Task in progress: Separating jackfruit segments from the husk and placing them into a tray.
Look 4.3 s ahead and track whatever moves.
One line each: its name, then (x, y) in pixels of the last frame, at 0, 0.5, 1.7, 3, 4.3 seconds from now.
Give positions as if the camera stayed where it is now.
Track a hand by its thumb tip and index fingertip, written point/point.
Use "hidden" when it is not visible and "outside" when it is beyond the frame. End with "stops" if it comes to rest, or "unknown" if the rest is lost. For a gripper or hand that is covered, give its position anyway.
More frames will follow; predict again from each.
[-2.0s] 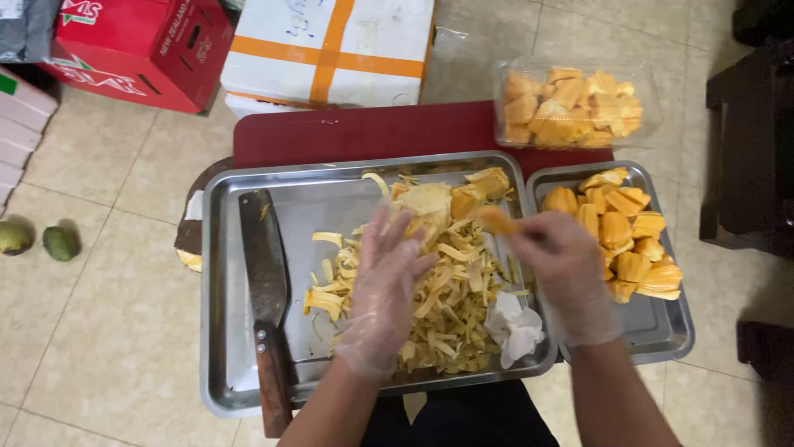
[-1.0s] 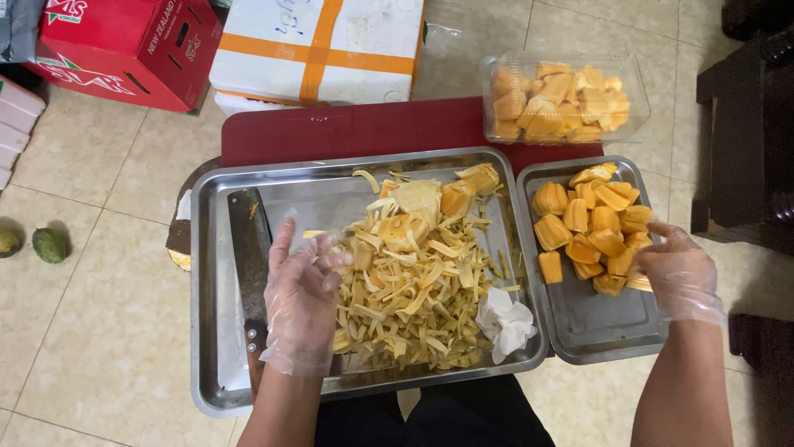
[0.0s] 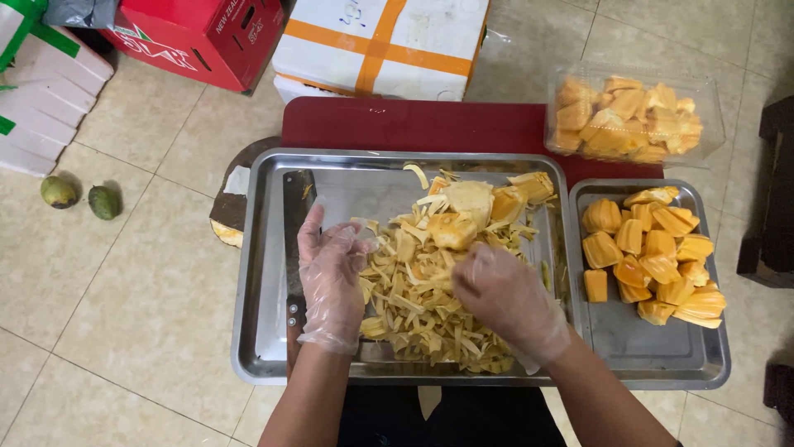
yellow-orange jackfruit segment: (453, 230) (453, 230) (441, 232) (449, 271) (448, 266)
left hand: (349, 235)/(321, 207) (417, 247)/(418, 224) (436, 250)/(434, 217) (434, 269)/(435, 246) (459, 277)/(437, 222)
right hand: (447, 277)/(472, 282) (517, 278)/(519, 274) (487, 236)/(486, 202) (483, 277)/(483, 279) (481, 269)/(476, 257)

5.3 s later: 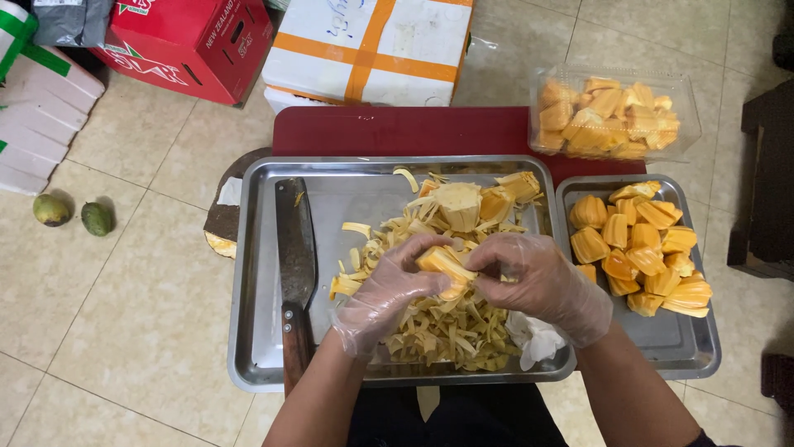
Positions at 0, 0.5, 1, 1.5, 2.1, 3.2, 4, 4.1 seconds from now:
yellow-orange jackfruit segment: (445, 269) (446, 263) (447, 267) (449, 268) (449, 267) (442, 245) (445, 252) (443, 253)
left hand: (455, 284)/(453, 244) (453, 275)/(450, 238) (455, 281)/(452, 244) (466, 293)/(458, 218) (457, 288)/(453, 228) (462, 279)/(442, 218) stops
right hand: (472, 275)/(468, 269) (469, 271)/(466, 252) (474, 263)/(471, 267) (482, 279)/(475, 271) (467, 270)/(477, 278) (490, 246)/(483, 234) (466, 260)/(458, 248) (467, 261)/(455, 250)

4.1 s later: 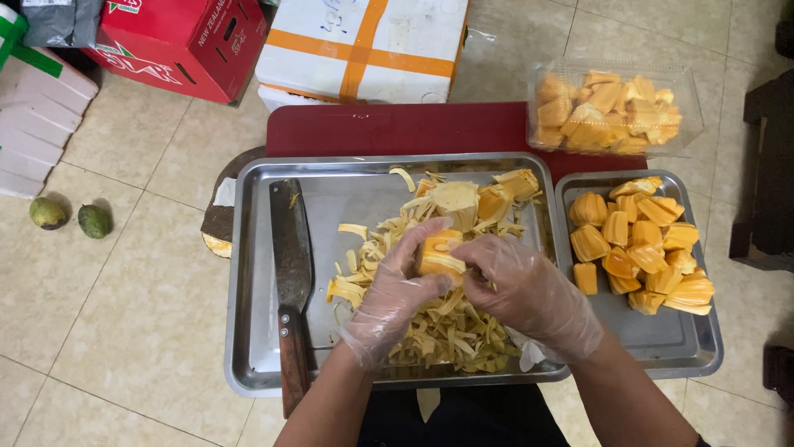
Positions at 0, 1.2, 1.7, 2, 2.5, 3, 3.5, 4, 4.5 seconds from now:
yellow-orange jackfruit segment: (440, 256) (452, 276) (440, 253) (444, 254) (444, 264) (446, 271) (446, 273) (451, 272) (452, 251)
left hand: (458, 284)/(444, 223) (451, 310)/(450, 225) (463, 290)/(430, 200) (461, 294)/(423, 204) (449, 289)/(413, 208) (453, 290)/(423, 202) (448, 289)/(423, 204) (452, 303)/(426, 202) (444, 276)/(439, 186)
right hand: (464, 263)/(452, 253) (489, 265)/(485, 252) (525, 239)/(529, 236) (491, 259)/(486, 237) (468, 268)/(463, 255) (465, 273)/(467, 262) (470, 273)/(465, 267) (486, 262)/(480, 256) (502, 260)/(496, 251)

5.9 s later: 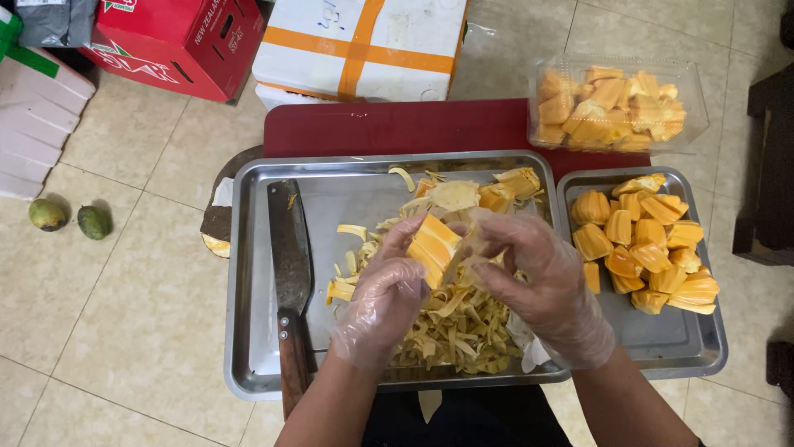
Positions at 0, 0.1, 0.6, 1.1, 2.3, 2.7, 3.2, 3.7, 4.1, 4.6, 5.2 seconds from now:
yellow-orange jackfruit segment: (434, 250) (437, 250) (449, 257) (450, 258) (459, 264) (460, 268) (458, 273) (441, 286) (448, 261) (456, 266) (416, 249)
left hand: (427, 270)/(433, 216) (430, 268)/(438, 222) (450, 272)/(442, 223) (447, 268)/(445, 225) (455, 272)/(452, 235) (457, 275)/(454, 241) (451, 278)/(460, 233) (434, 294)/(453, 219) (453, 288)/(420, 211) (465, 285)/(429, 210) (406, 252)/(416, 215)
right hand: (476, 261)/(480, 222) (468, 259)/(470, 227) (469, 261)/(468, 235) (468, 266)/(466, 233) (481, 267)/(471, 232) (488, 263)/(468, 239) (500, 265)/(486, 243) (526, 235)/(514, 211) (473, 256)/(469, 248) (482, 254)/(482, 261) (487, 251)/(491, 251)

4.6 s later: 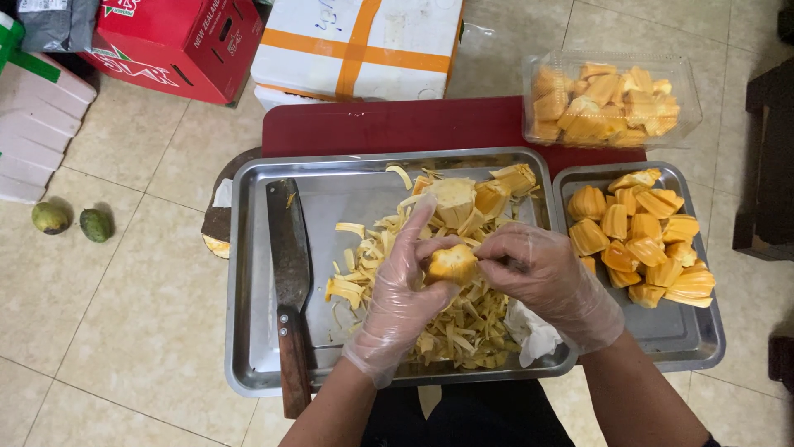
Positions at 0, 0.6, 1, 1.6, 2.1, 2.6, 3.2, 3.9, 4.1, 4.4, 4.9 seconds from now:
yellow-orange jackfruit segment: (453, 264) (413, 248) (421, 253) (427, 256) (430, 261) (435, 269) (421, 258) (430, 257) (431, 257) stops
left hand: (463, 283)/(426, 209) (403, 251)/(413, 214) (400, 237)/(417, 214) (413, 252)/(424, 226) (425, 255)/(427, 228) (427, 269)/(431, 228) (405, 264)/(420, 222) (410, 250)/(430, 225) (414, 251)/(428, 225) (422, 253)/(427, 222) (429, 262)/(428, 229)
right hand: (479, 252)/(479, 259) (485, 250)/(488, 249) (457, 260)/(461, 264) (449, 252)/(460, 262) (460, 252)/(462, 271) (491, 228)/(500, 246) (460, 265)/(461, 272) (450, 263)/(460, 260) (449, 261)/(461, 255) (454, 256)/(463, 256) (469, 257)/(467, 266)

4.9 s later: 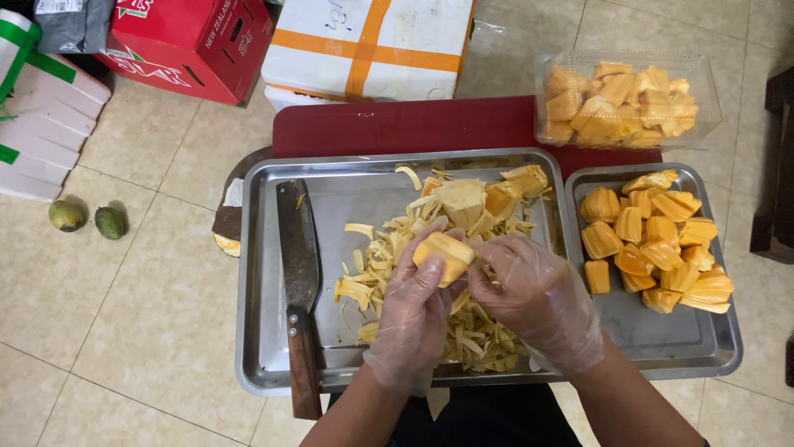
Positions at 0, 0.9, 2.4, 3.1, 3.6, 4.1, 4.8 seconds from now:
yellow-orange jackfruit segment: (443, 258) (451, 276) (442, 258) (549, 273) (720, 245) (622, 288) (624, 295)
left hand: (437, 258)/(436, 226) (461, 277)/(463, 241) (460, 284)/(396, 192) (530, 336)/(506, 262) (428, 303)/(355, 227) (435, 310)/(376, 235) (378, 299)/(372, 251)
right hand: (477, 254)/(475, 262) (510, 239)/(504, 249) (497, 284)/(495, 239) (557, 294)/(547, 255) (709, 256)/(734, 233) (634, 308)/(632, 268) (492, 227)/(492, 201)

